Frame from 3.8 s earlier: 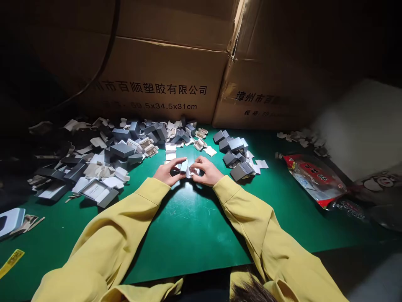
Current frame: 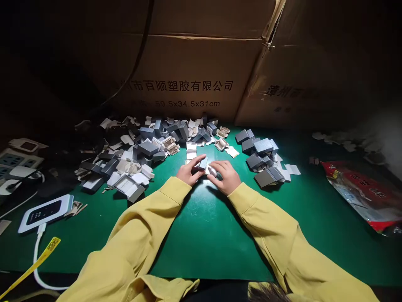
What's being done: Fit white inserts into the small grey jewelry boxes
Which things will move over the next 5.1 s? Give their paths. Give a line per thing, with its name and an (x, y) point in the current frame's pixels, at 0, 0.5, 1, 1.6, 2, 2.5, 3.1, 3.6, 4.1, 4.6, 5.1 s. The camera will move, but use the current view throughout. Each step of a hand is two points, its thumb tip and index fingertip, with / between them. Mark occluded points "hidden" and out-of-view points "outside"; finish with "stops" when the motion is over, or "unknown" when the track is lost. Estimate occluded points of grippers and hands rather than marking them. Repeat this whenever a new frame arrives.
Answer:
grey hinged jewelry box: (207, 167) (204, 165) (205, 174) (206, 174) (204, 173) (205, 177) (220, 174) (220, 174) (221, 176) (220, 175) (214, 168)
left hand: (204, 171)/(205, 155) (205, 172)/(207, 157) (204, 169)/(208, 160) (204, 172)/(207, 160) (203, 171)/(206, 160) (196, 176)/(201, 160) (214, 177)/(219, 174) (218, 180)/(213, 170) (220, 183)/(214, 172) (221, 184)/(214, 172) (215, 177)/(207, 168)
right hand: (208, 174)/(207, 165) (206, 175)/(206, 171) (201, 189)/(203, 180) (203, 185)/(204, 185) (203, 186)/(202, 183) (216, 175)/(212, 170) (219, 175)/(219, 173) (220, 173)/(220, 175) (220, 177)/(216, 173) (218, 176)/(217, 177) (214, 184)/(209, 173)

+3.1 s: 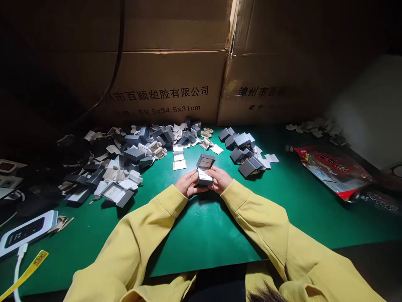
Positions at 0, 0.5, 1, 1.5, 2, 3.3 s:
grey hinged jewelry box: (205, 170) (204, 170) (205, 172) (205, 171) (199, 165) (222, 163)
left hand: (199, 173)/(204, 171) (202, 175)/(198, 168) (204, 177)/(200, 169) (205, 178)/(200, 170) (200, 173)/(193, 167) (217, 172)/(217, 156)
right hand: (203, 171)/(204, 170) (203, 168)/(205, 171) (203, 172)/(201, 170) (202, 172)/(202, 173) (199, 179)/(194, 170) (219, 161)/(219, 158)

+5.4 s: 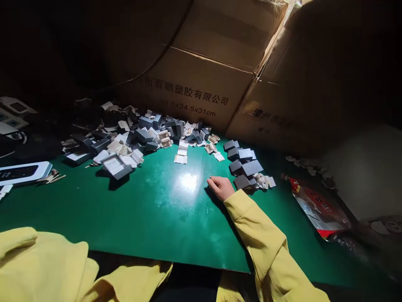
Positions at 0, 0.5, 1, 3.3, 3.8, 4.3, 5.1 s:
grey hinged jewelry box: (144, 135) (144, 135) (144, 135) (144, 135) (144, 135) (144, 135) (142, 121)

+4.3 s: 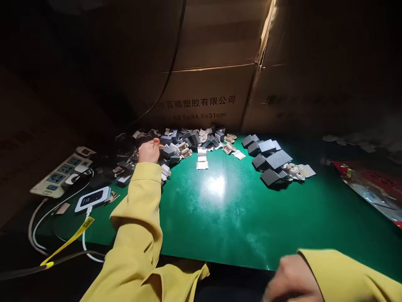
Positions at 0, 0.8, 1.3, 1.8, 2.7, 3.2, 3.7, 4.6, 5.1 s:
grey hinged jewelry box: (166, 152) (163, 140) (214, 162) (217, 165) (217, 166) (226, 172) stops
white folded box insert: (202, 165) (201, 165) (230, 164) (232, 167) (230, 169) (233, 165) (228, 175) stops
left hand: (159, 139)/(164, 148) (167, 143)/(160, 139) (206, 157)/(217, 156) (212, 161)/(223, 160) (213, 161)/(224, 161) (222, 166)/(228, 166) (226, 169)/(229, 170) (228, 169)/(231, 167) (229, 170)/(232, 168)
right hand: outside (202, 168)/(202, 166) (234, 160)/(233, 158) (237, 166)/(238, 162) (230, 170)/(228, 172) (235, 164)/(235, 167) (228, 172)/(227, 174) (227, 171)/(232, 175) (227, 173)/(230, 176)

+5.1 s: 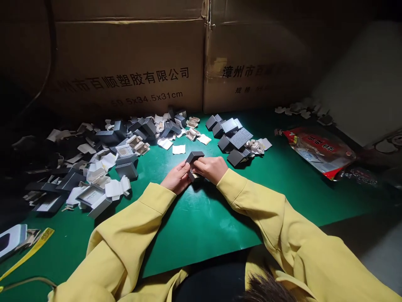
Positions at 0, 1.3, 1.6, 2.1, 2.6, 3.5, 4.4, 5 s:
left hand: (192, 163)/(196, 159) (193, 163)/(197, 161) (191, 162)/(195, 162) (190, 161)/(195, 161) (183, 162)/(190, 160) stops
right hand: (191, 167)/(197, 168) (192, 168)/(195, 165) (195, 165)/(194, 162) (193, 168)/(194, 167) (195, 165)/(189, 163) (191, 168)/(193, 170) (191, 167)/(191, 166) (189, 186)/(194, 173)

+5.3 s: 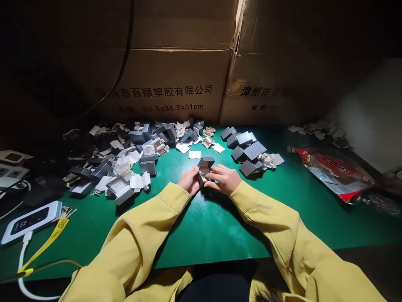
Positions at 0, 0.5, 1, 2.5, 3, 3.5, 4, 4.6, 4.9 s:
grey hinged jewelry box: (205, 170) (208, 174) (197, 169) (158, 166) (180, 173) (179, 173) (180, 171) (184, 170) (186, 171)
white folded box insert: (205, 174) hidden hidden (159, 170) (179, 176) (178, 176) (179, 174) (184, 173) (185, 173)
white folded box insert: hidden hidden hidden (170, 153) (193, 167) (193, 165) (195, 164) (198, 162) (195, 162)
left hand: (200, 167)/(206, 164) (202, 168)/(207, 164) (190, 164)/(198, 160) (148, 166)/(157, 160) (172, 168)/(186, 165) (173, 166)/(186, 164) (172, 166)/(186, 164) (176, 166)/(184, 161) (178, 166)/(189, 165)
right hand: (203, 186)/(206, 178) (202, 190)/(205, 180) (203, 182)/(200, 174) (168, 157)/(170, 162) (196, 167)/(193, 162) (195, 164)/(196, 158) (196, 164)/(199, 161) (199, 160)/(199, 159) (199, 164)/(198, 164)

